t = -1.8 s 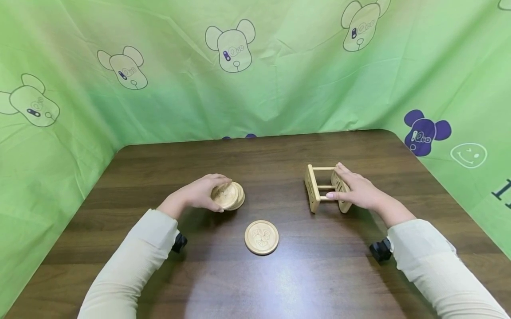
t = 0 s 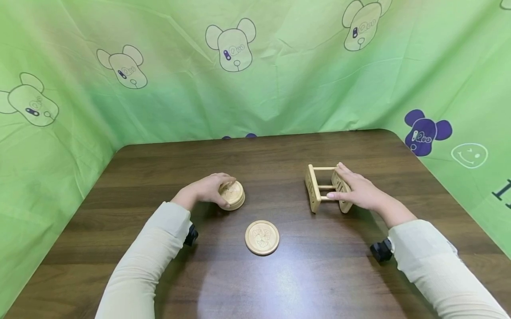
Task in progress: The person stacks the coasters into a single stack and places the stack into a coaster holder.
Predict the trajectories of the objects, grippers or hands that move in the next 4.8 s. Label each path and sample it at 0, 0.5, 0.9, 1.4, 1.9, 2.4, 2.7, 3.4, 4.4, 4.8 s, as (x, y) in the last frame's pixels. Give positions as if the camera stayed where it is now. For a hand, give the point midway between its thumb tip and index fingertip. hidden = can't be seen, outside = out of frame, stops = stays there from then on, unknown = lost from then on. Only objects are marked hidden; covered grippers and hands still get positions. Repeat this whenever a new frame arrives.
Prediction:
round wooden coaster: (262, 237) (262, 237) (262, 237) (262, 237) (262, 237) (262, 237) (262, 237) (263, 237) (262, 235) (260, 226)
left hand: (245, 191) (246, 191) (248, 194) (260, 201) (269, 212) (275, 224) (276, 233) (280, 240) (278, 237) (277, 228)

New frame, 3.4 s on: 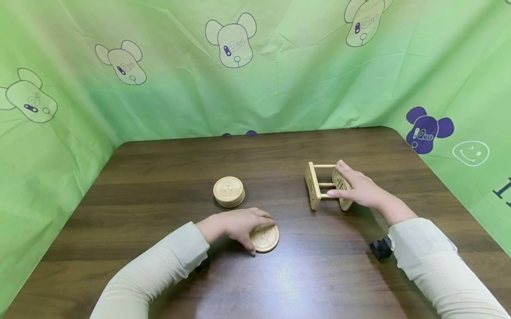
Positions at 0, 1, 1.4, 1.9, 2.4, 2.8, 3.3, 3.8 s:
round wooden coaster: (263, 235) (262, 232) (260, 224) (257, 208) (246, 196) (238, 191) (231, 186) (227, 186)
left hand: (279, 237) (278, 234) (277, 225) (273, 210) (263, 197) (256, 191) (247, 186) (243, 186)

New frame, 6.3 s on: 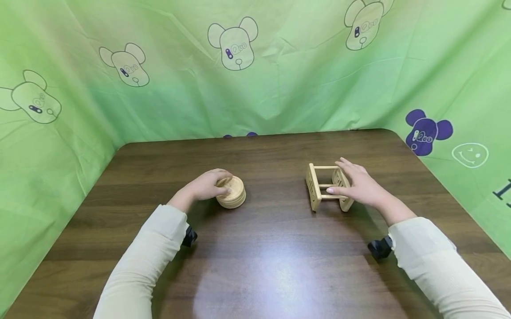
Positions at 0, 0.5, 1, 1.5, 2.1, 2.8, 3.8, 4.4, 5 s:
round wooden coaster: (230, 188) (230, 188) (230, 188) (230, 188) (229, 187) (224, 187) (242, 177) (275, 165) (300, 164)
stack of wooden coasters: (232, 193) (232, 193) (232, 193) (232, 193) (231, 191) (228, 189) (249, 177) (282, 164) (306, 165)
left hand: (244, 183) (242, 184) (242, 184) (239, 184) (240, 185) (236, 185) (252, 174) (284, 161) (308, 161)
right hand: (345, 176) (324, 173) (291, 185) (266, 195) (254, 197) (252, 193) (268, 179) (301, 167) (325, 166)

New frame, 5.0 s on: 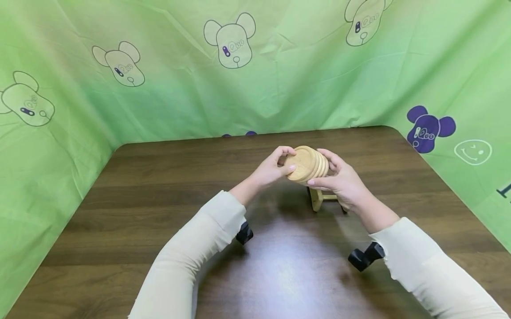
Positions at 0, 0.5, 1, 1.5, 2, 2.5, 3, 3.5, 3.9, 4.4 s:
round wooden coaster: (300, 164) (316, 166) (327, 169) (330, 172) (328, 176) (325, 178) stops
stack of wooden coasters: (307, 166) (324, 168) (336, 171) (340, 174) (338, 177) stops
left hand: (308, 161) (325, 162) (337, 165) (341, 167) (342, 167) (338, 170) (337, 172) (337, 171) stops
right hand: (326, 166) (341, 168) (353, 169) (356, 171) (353, 175) (349, 178) (350, 176) (354, 176) (357, 174) (362, 175)

